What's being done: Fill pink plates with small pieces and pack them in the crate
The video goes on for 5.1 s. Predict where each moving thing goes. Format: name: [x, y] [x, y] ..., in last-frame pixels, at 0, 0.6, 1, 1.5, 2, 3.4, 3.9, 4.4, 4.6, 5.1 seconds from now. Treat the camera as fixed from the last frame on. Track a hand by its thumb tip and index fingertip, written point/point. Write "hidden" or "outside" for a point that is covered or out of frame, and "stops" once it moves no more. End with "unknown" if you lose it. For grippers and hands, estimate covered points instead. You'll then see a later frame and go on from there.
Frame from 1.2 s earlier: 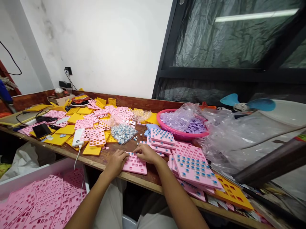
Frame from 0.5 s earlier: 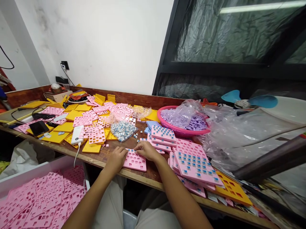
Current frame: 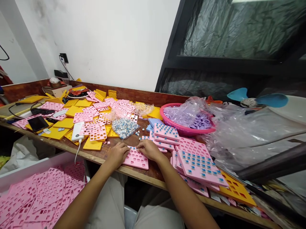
left hand: [129, 151]/[131, 151] [129, 144]/[131, 143] [139, 135]/[140, 135] [133, 139]/[134, 138] [130, 151]/[130, 149] [131, 151]/[131, 150] [129, 145]/[129, 147] [130, 147]/[130, 149] [130, 149]/[130, 150] [139, 147]/[139, 145]
right hand: [138, 149]/[136, 149] [140, 139]/[138, 137] [144, 147]/[140, 145] [142, 151]/[138, 151] [141, 150]/[137, 150] [138, 142]/[137, 142] [136, 133]/[134, 132] unknown

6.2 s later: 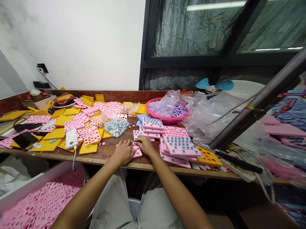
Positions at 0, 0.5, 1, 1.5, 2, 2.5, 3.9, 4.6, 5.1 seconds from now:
pink plate with blue pieces: [131, 151] [128, 152] [128, 150] [127, 150] [125, 151] [123, 150] [125, 148] [126, 139] [122, 141]
empty pink plate: [175, 132] [175, 132] [175, 132] [175, 132] [175, 132] [175, 132] [172, 131] [162, 145] [138, 156]
right hand: [135, 142]/[133, 143] [133, 148]/[134, 147] [134, 133]/[133, 133] [131, 123]/[130, 124] [128, 147]/[125, 147] [127, 145]/[125, 146] [179, 137]/[171, 126] [162, 159]/[159, 130] [135, 163]/[140, 145]

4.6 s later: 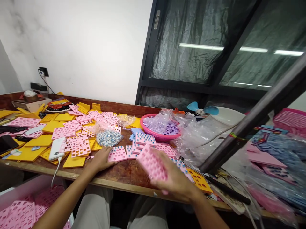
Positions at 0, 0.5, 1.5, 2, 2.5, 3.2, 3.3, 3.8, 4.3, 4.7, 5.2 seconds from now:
empty pink plate: [153, 165] [127, 173] [117, 179] [122, 174] stops
left hand: [116, 162]/[114, 149] [111, 142]/[110, 139] [108, 138]/[107, 136] [107, 145]/[111, 143] [109, 144]/[110, 144] [113, 146]/[115, 145] [113, 149]/[115, 148] [114, 155]/[113, 154] [112, 153]/[113, 153] [108, 155]/[109, 156] [108, 155]/[108, 157]
right hand: [151, 181]/[151, 149] [123, 182]/[130, 161] [111, 164]/[125, 163] [108, 159]/[114, 151] [117, 144]/[116, 142] [121, 148]/[118, 147] [121, 149]/[119, 148] [119, 152]/[119, 150] [120, 152]/[118, 151] [116, 152]/[116, 153] [115, 152]/[116, 153]

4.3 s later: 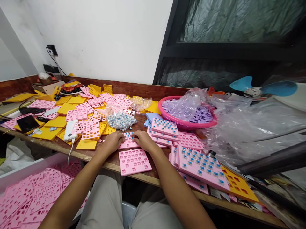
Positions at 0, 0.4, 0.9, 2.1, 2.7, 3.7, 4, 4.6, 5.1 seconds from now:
left hand: [124, 139]/[125, 140] [120, 142]/[121, 143] [120, 142]/[120, 143] [115, 132]/[120, 130] [120, 143]/[123, 142] [123, 143]/[122, 144] [123, 145]/[123, 146] [122, 131]/[125, 133] [127, 132]/[126, 132]
right hand: [133, 139]/[131, 137] [129, 139]/[128, 140] [128, 138]/[128, 140] [131, 128]/[129, 128] [131, 139]/[129, 138] [130, 135]/[130, 137] [127, 130]/[128, 127] [139, 136]/[135, 134] [137, 140]/[136, 140]

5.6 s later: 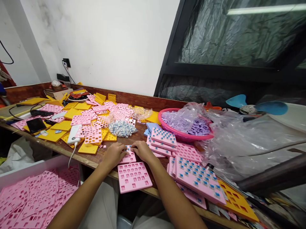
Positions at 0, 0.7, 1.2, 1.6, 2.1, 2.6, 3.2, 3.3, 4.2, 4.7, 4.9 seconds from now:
pink plate with blue pieces: [126, 154] [124, 154] [124, 154] [121, 152] [121, 152] [119, 153] [118, 153] [117, 152] [117, 153] [119, 153] [119, 154]
left hand: [126, 152]/[126, 151] [123, 153]/[123, 153] [123, 153]/[123, 155] [121, 134]/[119, 132] [128, 130]/[127, 128] [128, 134]/[126, 134] [126, 141]/[126, 140] [125, 140]/[124, 140] [110, 154]/[113, 153] [111, 156]/[113, 153] [114, 156]/[113, 156]
right hand: [132, 149]/[130, 149] [130, 149]/[129, 149] [130, 134]/[130, 133] [131, 145]/[130, 145] [124, 153]/[127, 150] [125, 151]/[123, 151] [123, 154]/[123, 154] [123, 156]/[123, 154] [127, 145]/[125, 142] [129, 151]/[127, 149] [130, 153]/[127, 152]

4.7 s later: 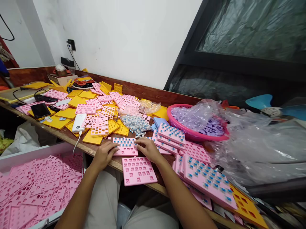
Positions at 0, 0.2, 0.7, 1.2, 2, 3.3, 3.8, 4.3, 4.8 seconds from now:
pink plate with blue pieces: [125, 146] [126, 146] [126, 146] [126, 147] [126, 145] [132, 147] [131, 145] [129, 145] [129, 148]
left hand: [117, 148]/[119, 146] [120, 148]/[118, 148] [121, 147]/[118, 148] [121, 146]/[119, 147] [119, 146]/[119, 147] [133, 130]/[134, 130] [130, 147]/[131, 149] [128, 147]/[130, 148] [128, 156]/[131, 155]
right hand: [136, 145]/[133, 143] [137, 147]/[134, 146] [136, 148]/[134, 148] [136, 146]/[134, 146] [140, 138]/[140, 137] [139, 150]/[138, 150] [135, 148]/[137, 148] [143, 138]/[140, 136] [141, 139]/[141, 138]

